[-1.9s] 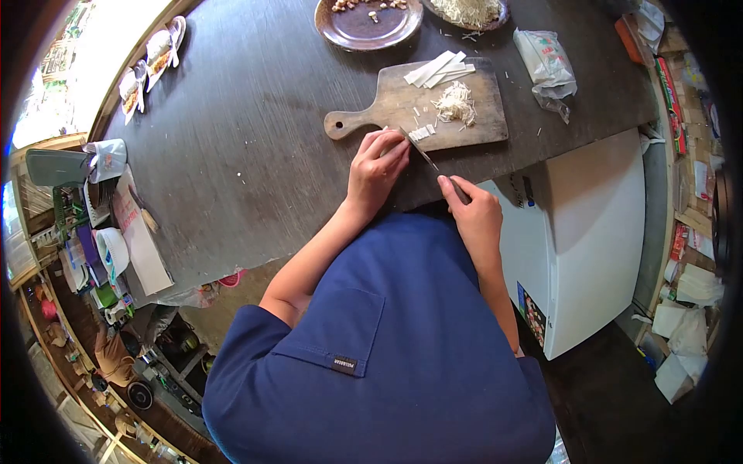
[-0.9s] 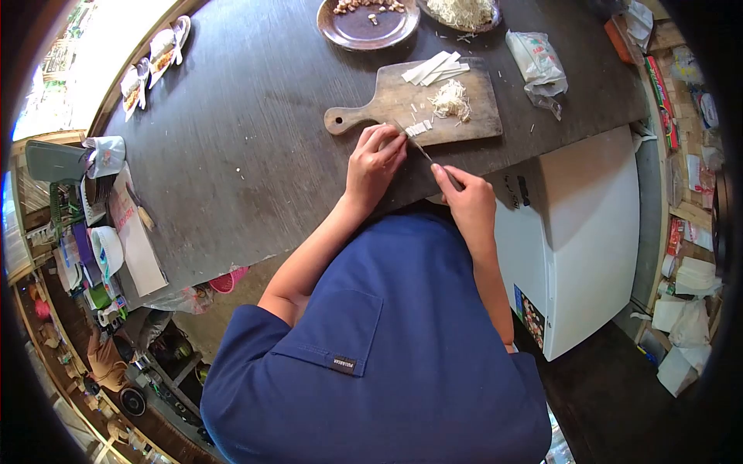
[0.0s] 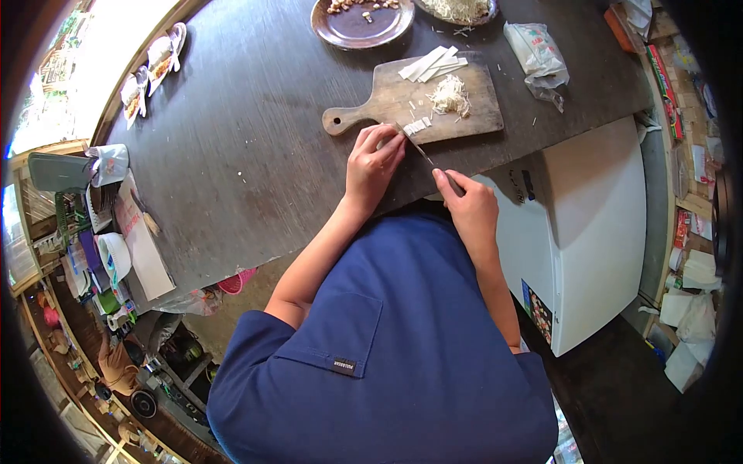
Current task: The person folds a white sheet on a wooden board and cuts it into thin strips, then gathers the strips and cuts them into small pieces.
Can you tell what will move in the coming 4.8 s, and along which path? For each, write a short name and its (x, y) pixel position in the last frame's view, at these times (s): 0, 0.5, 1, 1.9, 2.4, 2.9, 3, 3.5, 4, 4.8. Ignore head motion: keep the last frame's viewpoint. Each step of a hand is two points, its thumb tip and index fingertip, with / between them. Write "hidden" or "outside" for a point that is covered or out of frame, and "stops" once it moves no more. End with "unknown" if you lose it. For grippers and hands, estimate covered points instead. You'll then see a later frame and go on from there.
kitchen knife with dark handle: (428, 160) (450, 133) (463, 129) (456, 142) (453, 154) (455, 157) stops
folded white strip: (401, 132) (399, 135) (393, 138) (413, 129) (415, 126) (412, 126) (415, 125) stops
left hand: (400, 147)/(403, 134) (402, 143)/(405, 133) (383, 155)/(383, 129) (412, 139)/(416, 127) (405, 142)/(423, 124) (400, 142)/(421, 122) (402, 144)/(421, 124) (409, 138)/(424, 123) (409, 136)/(427, 123) (405, 145)/(427, 121)
right hand: (435, 172)/(447, 177) (460, 149)/(459, 157) (475, 144)/(466, 155) (468, 166)/(465, 166) (456, 180)/(466, 166) (459, 184)/(468, 161) (459, 184)/(469, 162) (459, 187)/(470, 164) (458, 193)/(469, 168) (456, 194)/(468, 169)

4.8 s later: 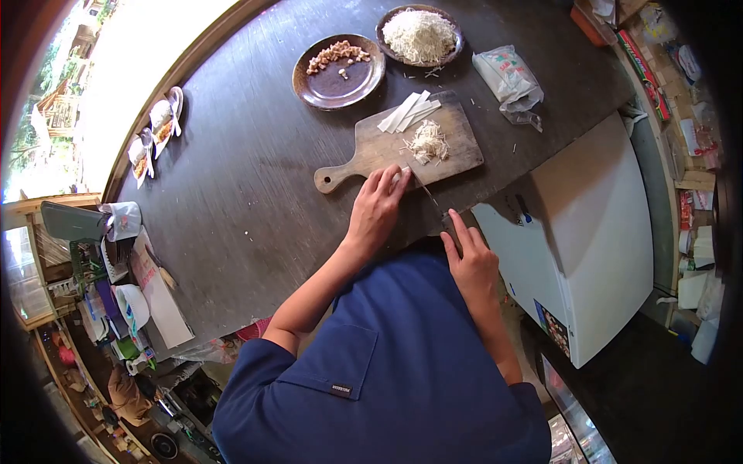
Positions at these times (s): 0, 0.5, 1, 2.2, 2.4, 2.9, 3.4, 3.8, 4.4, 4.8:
left hand: (391, 194)/(408, 170) (395, 198)/(407, 170) (407, 198)/(406, 169) stops
right hand: (443, 235)/(452, 209) (442, 235)/(449, 211) (442, 236)/(450, 211) (432, 220)/(440, 195) (435, 232)/(443, 207) (433, 230)/(443, 206) (435, 234)/(444, 209) (433, 231)/(442, 207) (430, 224)/(443, 206) (432, 229)/(446, 211)

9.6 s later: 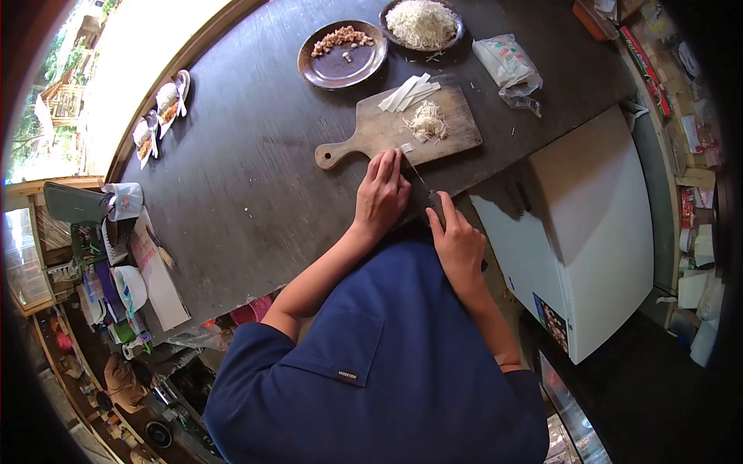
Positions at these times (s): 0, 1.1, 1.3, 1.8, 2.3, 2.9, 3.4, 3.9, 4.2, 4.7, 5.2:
kitchen knife with dark handle: (425, 186) (424, 174) (420, 172) (415, 175) (410, 162) (410, 167) (412, 172) (412, 177) (407, 166) (411, 176) (411, 176)
right hand: (429, 211)/(441, 193) (429, 205)/(432, 173) (427, 206)/(426, 175) (421, 213)/(419, 181) (416, 200)/(413, 166) (414, 205)/(412, 173) (416, 209)/(415, 177) (414, 214)/(413, 182) (411, 203)/(411, 170) (413, 213)/(412, 181) (413, 213)/(414, 181)

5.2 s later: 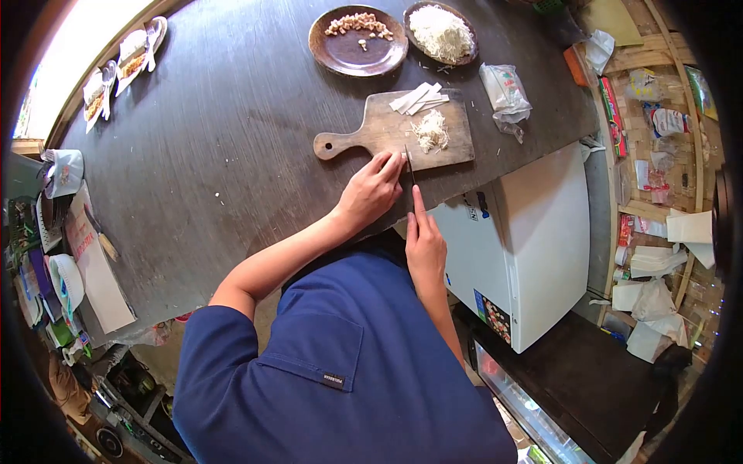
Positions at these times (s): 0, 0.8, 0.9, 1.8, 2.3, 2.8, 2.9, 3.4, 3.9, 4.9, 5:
kitchen knife with dark handle: (412, 180) (412, 177) (410, 173) (409, 173) (406, 164) (407, 164) (409, 174) (408, 176) (405, 165) (407, 170) (406, 175)
right hand: (409, 215)/(416, 186) (408, 212)/(414, 182) (406, 207)/(413, 178) (405, 209)/(412, 179) (404, 199)/(410, 170) (406, 201)/(413, 170) (407, 210)/(413, 180) (405, 212)/(411, 182) (402, 200)/(409, 170) (404, 204)/(412, 174) (403, 210)/(410, 180)

